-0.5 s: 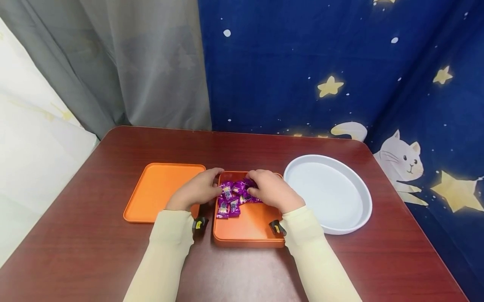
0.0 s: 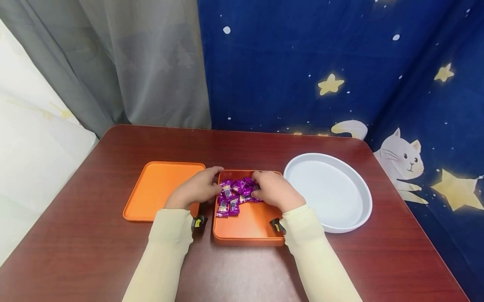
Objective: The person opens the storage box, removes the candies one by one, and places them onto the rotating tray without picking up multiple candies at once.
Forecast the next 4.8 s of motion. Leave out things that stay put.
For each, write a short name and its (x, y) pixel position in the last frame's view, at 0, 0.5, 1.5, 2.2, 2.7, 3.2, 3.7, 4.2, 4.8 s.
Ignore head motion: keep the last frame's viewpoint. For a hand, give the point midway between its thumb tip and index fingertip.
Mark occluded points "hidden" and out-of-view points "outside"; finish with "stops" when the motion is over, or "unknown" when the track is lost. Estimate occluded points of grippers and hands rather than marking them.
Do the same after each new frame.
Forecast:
purple wrapped candy: hidden hidden (254, 181) (254, 179) (256, 179) (258, 178) (267, 173) (280, 171) (300, 167)
right hand: (247, 189) (248, 190) (249, 184) (250, 180) (250, 181) (252, 180) (261, 174) (275, 172) (295, 170)

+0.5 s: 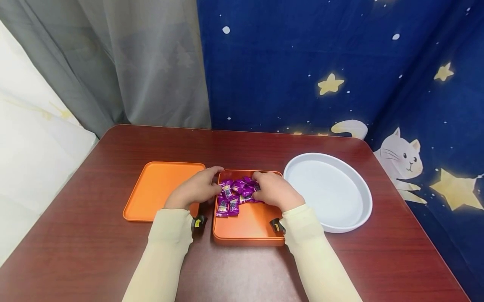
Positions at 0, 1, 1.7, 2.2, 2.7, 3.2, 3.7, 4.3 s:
purple wrapped candy: hidden (254, 181) (254, 179) (256, 178) (258, 178) (267, 173) (280, 170) (300, 167)
right hand: (248, 190) (249, 184) (250, 180) (249, 181) (251, 179) (261, 174) (275, 172) (295, 169)

